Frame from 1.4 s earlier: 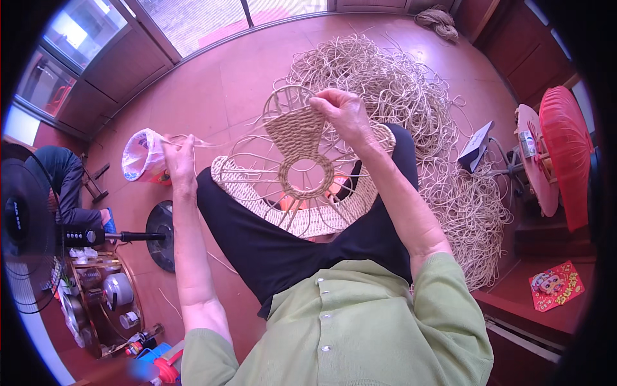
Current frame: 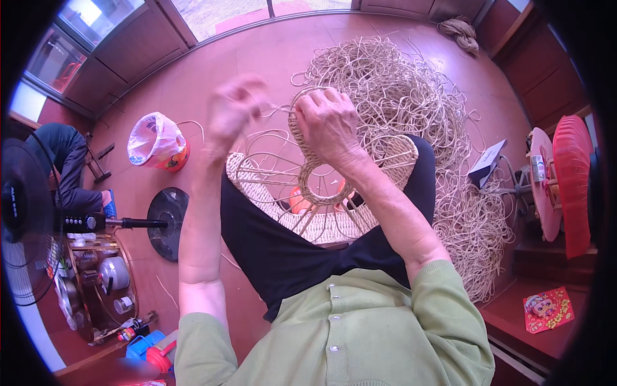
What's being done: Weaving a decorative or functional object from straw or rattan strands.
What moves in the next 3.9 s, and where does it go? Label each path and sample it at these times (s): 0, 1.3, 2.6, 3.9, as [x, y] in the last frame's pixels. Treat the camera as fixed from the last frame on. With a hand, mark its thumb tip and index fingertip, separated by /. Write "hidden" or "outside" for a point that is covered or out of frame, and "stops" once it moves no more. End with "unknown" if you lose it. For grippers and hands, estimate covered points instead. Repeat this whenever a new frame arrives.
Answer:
single straw weaving strand: [277, 108] [287, 120] [274, 121] [298, 98]
left hand: [260, 87]/[258, 77] [267, 153]/[263, 124] [249, 104]/[250, 99] [303, 107]/[302, 106]
right hand: [302, 108]/[307, 109] [289, 135]/[290, 121] [305, 130]/[303, 95] [314, 112]/[314, 111]

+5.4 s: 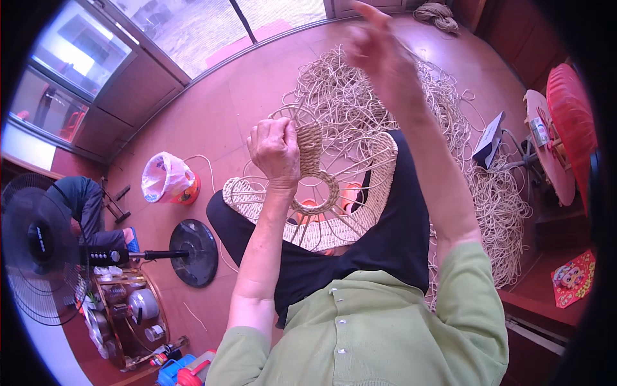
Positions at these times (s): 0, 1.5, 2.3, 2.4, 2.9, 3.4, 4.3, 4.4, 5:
single straw weaving strand: [323, 89] [314, 115] [318, 120] [332, 124] [367, 101] [319, 128] [307, 129] [310, 130] [274, 166]
left hand: [293, 124]/[291, 123] [317, 118]/[303, 122] [320, 123]/[294, 121] [321, 129]/[302, 125] [314, 124]/[306, 128] [315, 129]/[309, 135] [304, 134]/[302, 133] [310, 137]/[304, 138] [246, 187]/[261, 199]
right hand: [382, 29]/[357, 31] [322, 109]/[329, 117] [326, 101]/[328, 110] [356, 93]/[358, 109] [421, 56]/[423, 54] [325, 123]/[317, 124] [314, 127]/[308, 131] [315, 130]/[310, 133] [320, 125]/[318, 120]

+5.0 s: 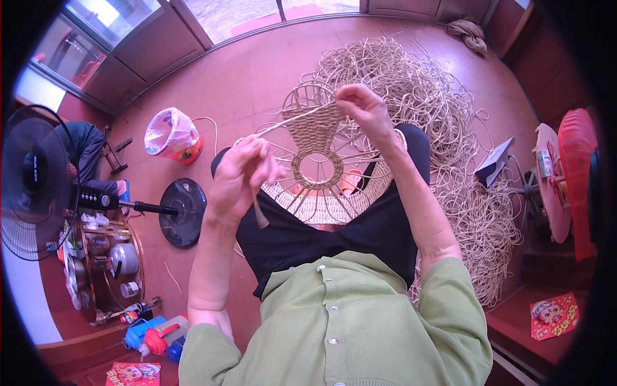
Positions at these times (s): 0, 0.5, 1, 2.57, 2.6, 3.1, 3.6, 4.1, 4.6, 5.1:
single straw weaving strand: [287, 122] [274, 53] [306, 82] [307, 94] [307, 94] [309, 94] [280, 105] [253, 134] [253, 84] [242, 129]
left hand: [255, 137]/[268, 152] [207, 53]/[240, 50] [303, 85]/[296, 75] [294, 98]/[292, 93] [294, 96]/[292, 91] [290, 93]/[295, 93] [270, 106]/[264, 98] [209, 134]/[214, 125] [217, 47]/[226, 40] [210, 138]/[214, 120]
right hand: [337, 100]/[335, 94] [314, 96]/[320, 96] [315, 102]/[318, 98] [324, 103]/[324, 105] [324, 102]/[323, 104] [328, 95]/[328, 100] [333, 106]/[326, 110] [336, 104]/[334, 102] [305, 113]/[296, 100] [270, 130]/[267, 118]

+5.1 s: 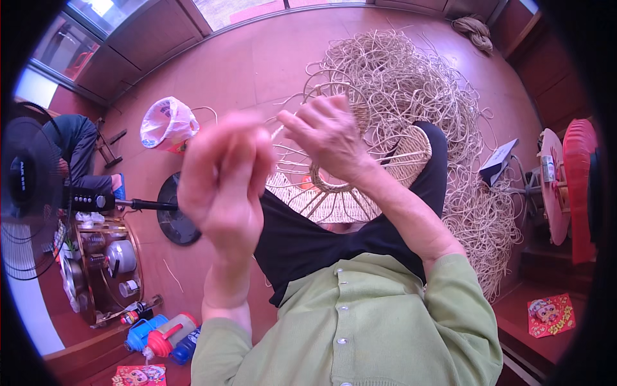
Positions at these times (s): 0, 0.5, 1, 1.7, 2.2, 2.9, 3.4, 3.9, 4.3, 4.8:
single straw weaving strand: [277, 130] [255, 53] [288, 130] [273, 123] [277, 134] [288, 167] [339, 124] [320, 90] [312, 104] [308, 106]
left hand: [236, 139]/[241, 117] [304, 91]/[314, 89] [301, 105]/[310, 91] [300, 100]/[309, 98] [297, 108]/[305, 104] [294, 118]/[302, 104] [303, 98]/[315, 100] [301, 106]/[310, 108] [305, 100]/[305, 107] [292, 95]/[304, 97]
right hand: [292, 126]/[290, 113] [279, 67]/[285, 77] [288, 134]/[284, 122] [369, 116]/[364, 101] [362, 117]/[363, 96] [287, 169]/[286, 153] [363, 122]/[359, 145] [360, 71]/[340, 75] [321, 135]/[323, 103] [319, 124]/[309, 104]

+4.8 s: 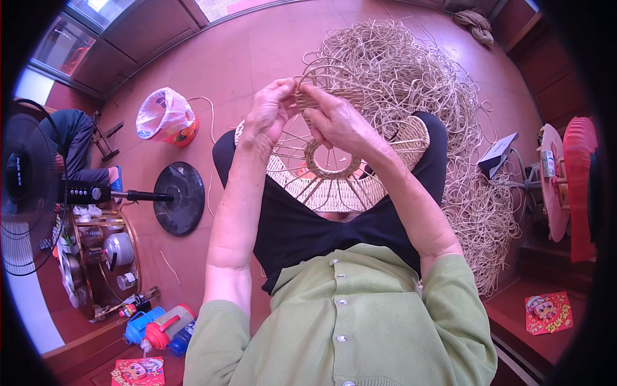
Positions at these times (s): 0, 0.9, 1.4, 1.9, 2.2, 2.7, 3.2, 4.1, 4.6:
single straw weaving strand: [302, 92] [340, 88] [331, 98] [317, 116] [334, 102] [340, 96] [341, 110] [296, 79] [288, 82]
left hand: [286, 81]/[298, 84] [301, 82]/[306, 85] [300, 81]/[309, 82] [301, 80]/[310, 88] [286, 80]/[300, 80] [307, 84]/[314, 82] [308, 87]/[312, 85] [317, 79]/[323, 74] [304, 83]/[300, 70]
right hand: [313, 110]/[303, 90] [365, 78]/[351, 88] [352, 96]/[343, 112] [335, 115]/[332, 131] [361, 97]/[353, 115] [368, 89]/[359, 104] [363, 114]/[356, 135] [322, 77]/[318, 66] [334, 80]/[326, 67]

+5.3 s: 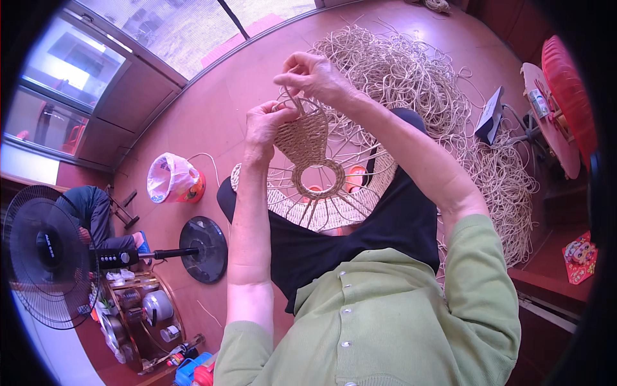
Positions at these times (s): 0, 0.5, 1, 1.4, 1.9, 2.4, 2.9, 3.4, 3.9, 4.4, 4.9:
single straw weaving strand: [291, 98] [293, 101] [309, 105] [311, 109] [307, 105] [302, 103] [299, 104] [317, 116] [301, 107] stops
left hand: [298, 110]/[294, 108] [294, 112]/[293, 101] [293, 118]/[297, 101] [289, 112]/[281, 99] [311, 111]/[307, 108] [303, 109]/[301, 108] [296, 111]/[294, 103] [320, 123]/[316, 122] [295, 120]/[296, 109] [296, 110]/[293, 105] [297, 112]/[299, 107]
right hand: [285, 82]/[293, 82] [308, 104]/[307, 95] [327, 114]/[325, 111] [326, 103]/[328, 101] [315, 103]/[309, 100] [312, 103]/[306, 103] [307, 103]/[304, 107] [310, 111]/[308, 108] [305, 101]/[304, 108] [311, 106]/[304, 106] [314, 100]/[308, 106]

